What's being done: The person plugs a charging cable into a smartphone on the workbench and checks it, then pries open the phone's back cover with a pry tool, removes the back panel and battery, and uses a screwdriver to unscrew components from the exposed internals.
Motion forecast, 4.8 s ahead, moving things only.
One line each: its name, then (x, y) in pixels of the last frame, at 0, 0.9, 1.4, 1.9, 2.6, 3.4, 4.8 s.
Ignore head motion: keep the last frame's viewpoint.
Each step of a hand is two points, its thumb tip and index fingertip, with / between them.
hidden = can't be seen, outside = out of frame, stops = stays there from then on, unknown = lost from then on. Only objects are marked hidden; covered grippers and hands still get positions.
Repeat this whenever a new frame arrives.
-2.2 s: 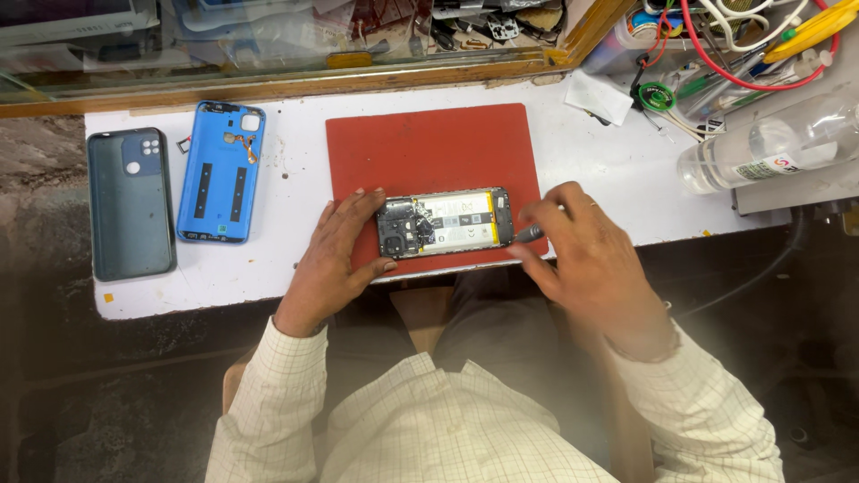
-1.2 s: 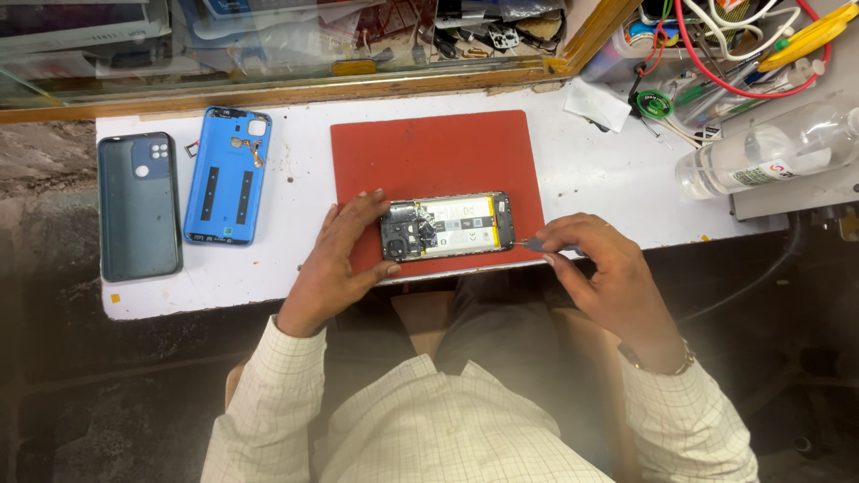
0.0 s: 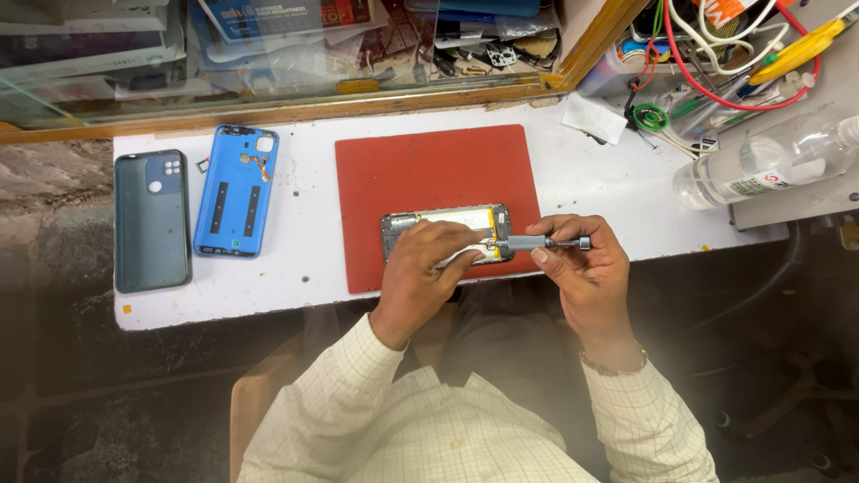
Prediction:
gray precision screwdriver: (537, 243) (554, 236) (550, 232) (540, 231) (525, 230) (534, 225) (535, 228)
left hand: (475, 253)/(481, 236) (401, 285)/(388, 222) stops
right hand: (539, 253)/(558, 236) (549, 242)/(559, 224) (543, 237)/(552, 221) (513, 222)/(523, 215) (522, 234)/(517, 208) (532, 236)/(556, 209) (535, 238)/(559, 215)

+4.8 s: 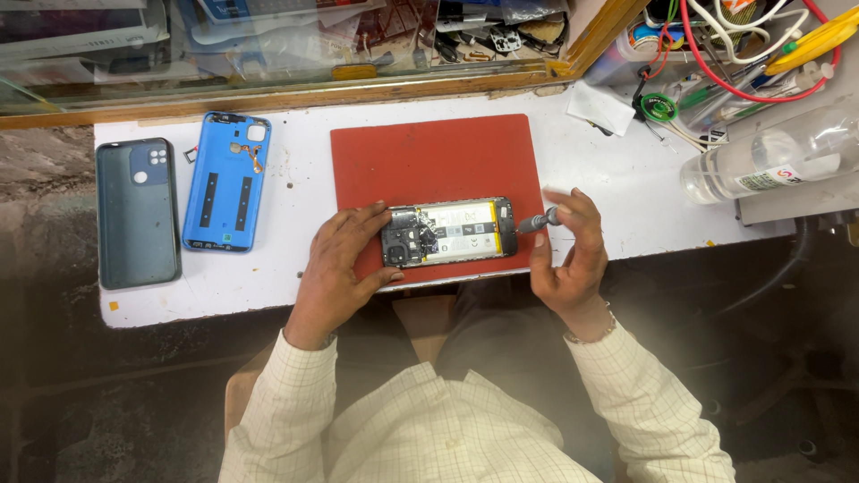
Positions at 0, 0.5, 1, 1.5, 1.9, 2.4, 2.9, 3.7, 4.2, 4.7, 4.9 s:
gray precision screwdriver: (537, 221) (545, 212) (551, 219) (553, 217) (552, 217) (538, 212) (531, 219) (532, 219) (540, 220) (572, 211) (564, 211)
left hand: (399, 276)/(386, 213) (399, 277)/(386, 214) (400, 279)/(385, 212) (395, 266)/(383, 213) (396, 267)/(382, 214) (397, 268)/(384, 214) (397, 269)/(384, 214) (397, 269)/(384, 213) (397, 270)/(384, 214) (436, 254)/(425, 227) (484, 246)/(476, 228)
right hand: (537, 232)/(562, 209) (531, 224)/(570, 197) (543, 232)/(580, 207) (543, 229)/(588, 201) (540, 230)/(581, 201) (531, 222)/(560, 192) (526, 230)/(552, 204) (527, 228)/(556, 200) (536, 233)/(564, 204) (555, 227)/(622, 191) (548, 226)/(614, 192)

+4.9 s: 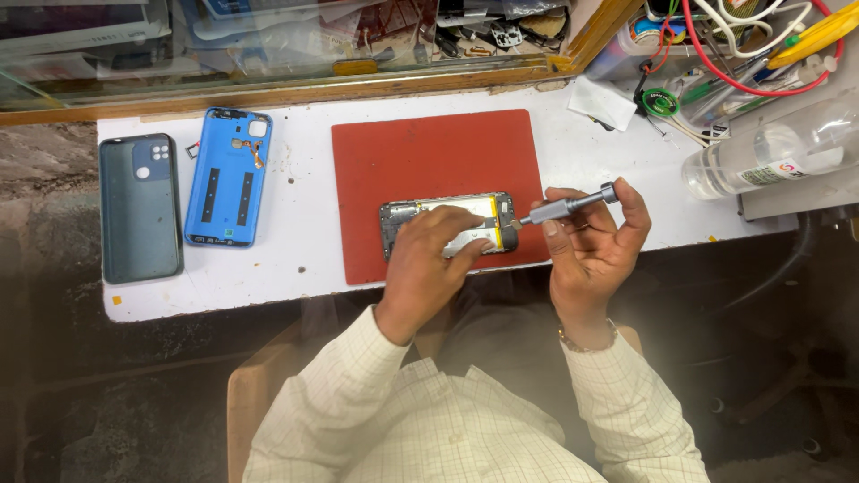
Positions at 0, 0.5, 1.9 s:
gray precision screwdriver: (565, 207) (561, 206) (534, 241)
left hand: (485, 242)/(477, 224) (491, 226)/(488, 224) (408, 268)/(392, 214)
right hand: (549, 222)/(615, 188) (542, 222)/(608, 188) (520, 251)/(561, 227)

